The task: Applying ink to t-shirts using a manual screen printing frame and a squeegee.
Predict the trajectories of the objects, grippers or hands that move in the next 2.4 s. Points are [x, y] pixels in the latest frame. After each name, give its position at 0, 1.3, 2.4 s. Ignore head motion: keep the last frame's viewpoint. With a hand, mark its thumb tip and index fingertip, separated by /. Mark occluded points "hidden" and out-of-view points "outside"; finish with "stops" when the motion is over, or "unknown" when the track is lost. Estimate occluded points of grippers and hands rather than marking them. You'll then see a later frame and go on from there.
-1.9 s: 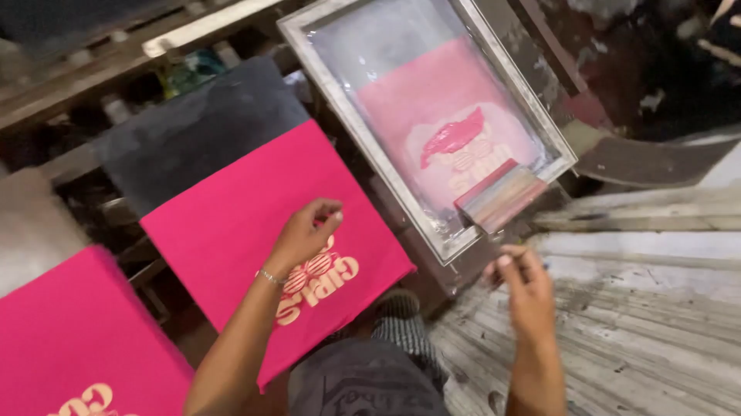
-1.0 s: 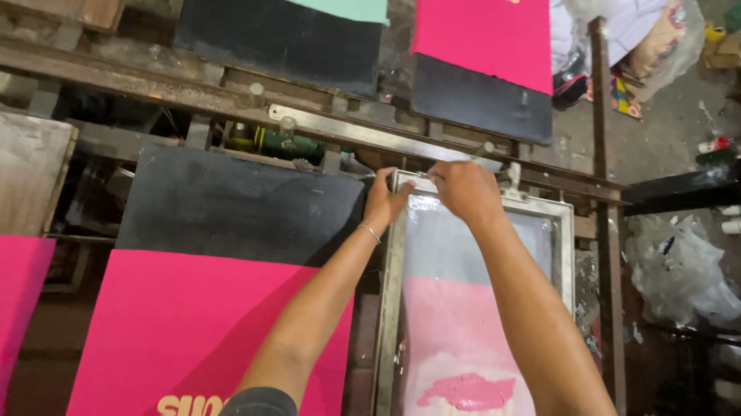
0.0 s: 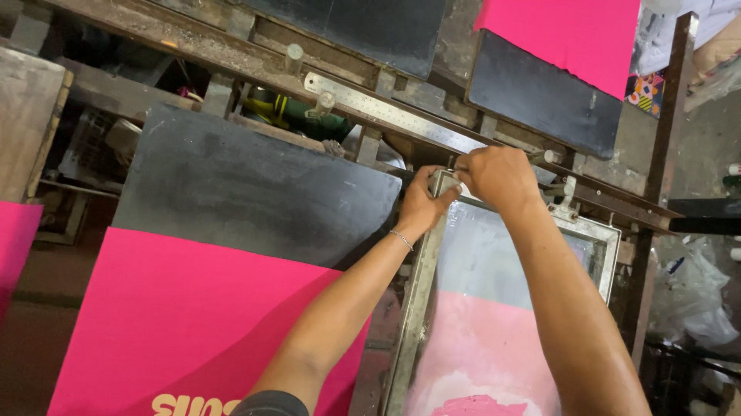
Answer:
metal screen printing frame: [498, 341] [496, 340] [461, 319]
small metal pliers: [454, 170] [494, 267] outside
left hand: [457, 189]/[445, 173] [454, 165]/[449, 163] outside
right hand: [464, 175]/[471, 175] [500, 274]/[494, 267] outside

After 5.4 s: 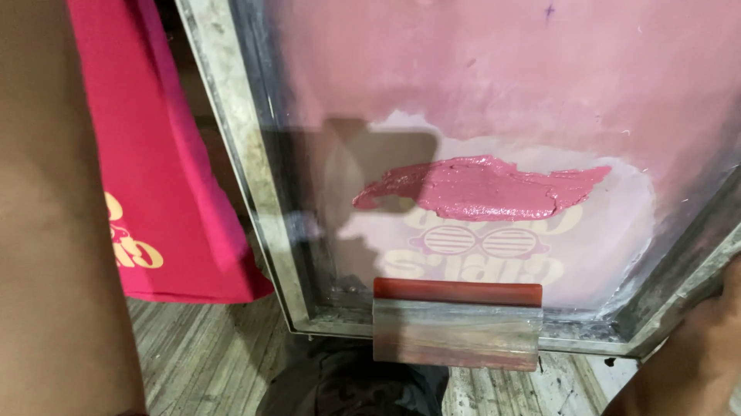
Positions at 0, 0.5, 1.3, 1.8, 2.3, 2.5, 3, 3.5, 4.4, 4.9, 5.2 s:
metal screen printing frame: hidden [482, 95] [509, 17] [500, 27] [469, 41] [407, 18] [445, 18] [486, 16] outside outside outside
small metal pliers: hidden hidden outside [734, 248] outside outside hidden hidden hidden hidden outside

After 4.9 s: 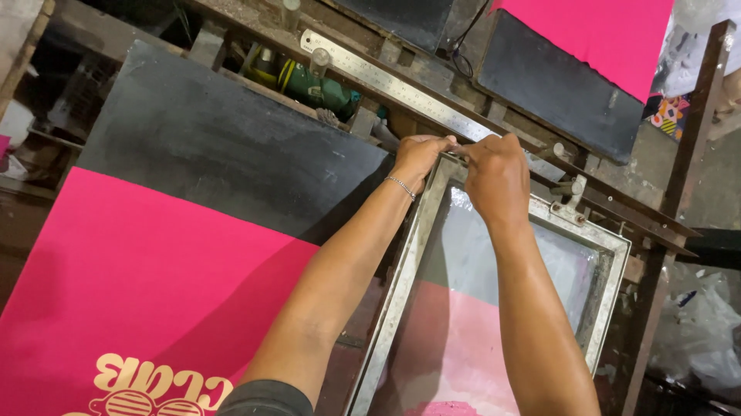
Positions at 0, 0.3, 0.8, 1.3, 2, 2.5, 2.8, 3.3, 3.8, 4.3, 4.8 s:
metal screen printing frame: [486, 341] [485, 339] [484, 354] [470, 373] [457, 381] [475, 346] [472, 339] [457, 368] [465, 379] [449, 394] [432, 380]
small metal pliers: [459, 150] [498, 211] [559, 306] outside outside outside outside outside outside hidden hidden
left hand: [455, 141]/[450, 142] [457, 141]/[452, 141] [453, 181]/[423, 161] outside/[339, 407] outside outside outside/[329, 409] outside outside outside outside
right hand: [472, 155]/[460, 153] [463, 151]/[460, 155] [563, 317]/[569, 313] outside outside outside outside outside outside outside unknown

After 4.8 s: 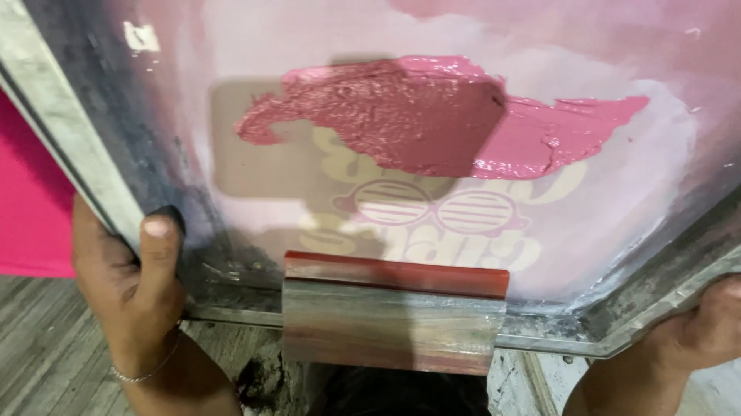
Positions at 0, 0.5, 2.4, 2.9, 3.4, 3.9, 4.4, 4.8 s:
metal screen printing frame: [428, 92] [417, 94] outside stops
wooden squeegee with red blade: [394, 314] [394, 314] [394, 314] [402, 357] [438, 323] [514, 200] [449, 264] [448, 291]

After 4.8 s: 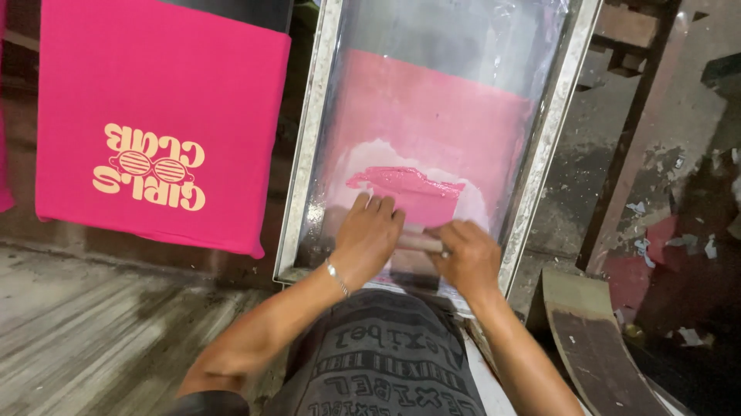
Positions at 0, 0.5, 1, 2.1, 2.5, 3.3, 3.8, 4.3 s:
wooden squeegee with red blade: [413, 243] [407, 267] [410, 255] [412, 261] [419, 208] [412, 253] [412, 268] [423, 249]
left hand: [395, 229]/[395, 221] [389, 243]/[388, 241] [391, 230]/[390, 230] [389, 244]/[390, 239] [395, 201]/[399, 187] [391, 247]/[393, 245] [397, 279]/[402, 267] [391, 322]/[405, 290]
right hand: [429, 250]/[431, 237] [420, 264]/[426, 259] [425, 255]/[429, 250] [424, 266]/[429, 258] [433, 217]/[440, 205] [431, 264]/[427, 256] [427, 282]/[428, 275] [417, 283]/[422, 265]

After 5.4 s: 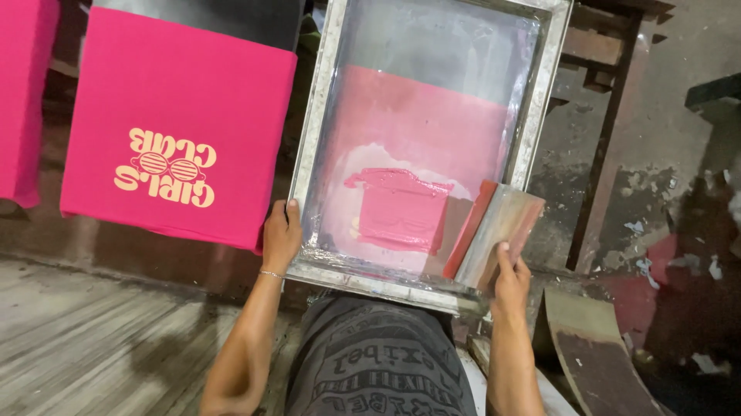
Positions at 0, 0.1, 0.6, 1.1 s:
metal screen printing frame: [426, 144] [426, 146] [431, 152] [374, 143]
wooden squeegee with red blade: [494, 237] [500, 233] [517, 246] [481, 243]
left hand: [294, 203]/[294, 206] [295, 202]/[294, 207] [284, 208]/[288, 211] [261, 221]/[261, 226]
right hand: [504, 243]/[504, 242] [508, 244]/[506, 243] [525, 258]/[520, 254] [487, 260]/[493, 253]

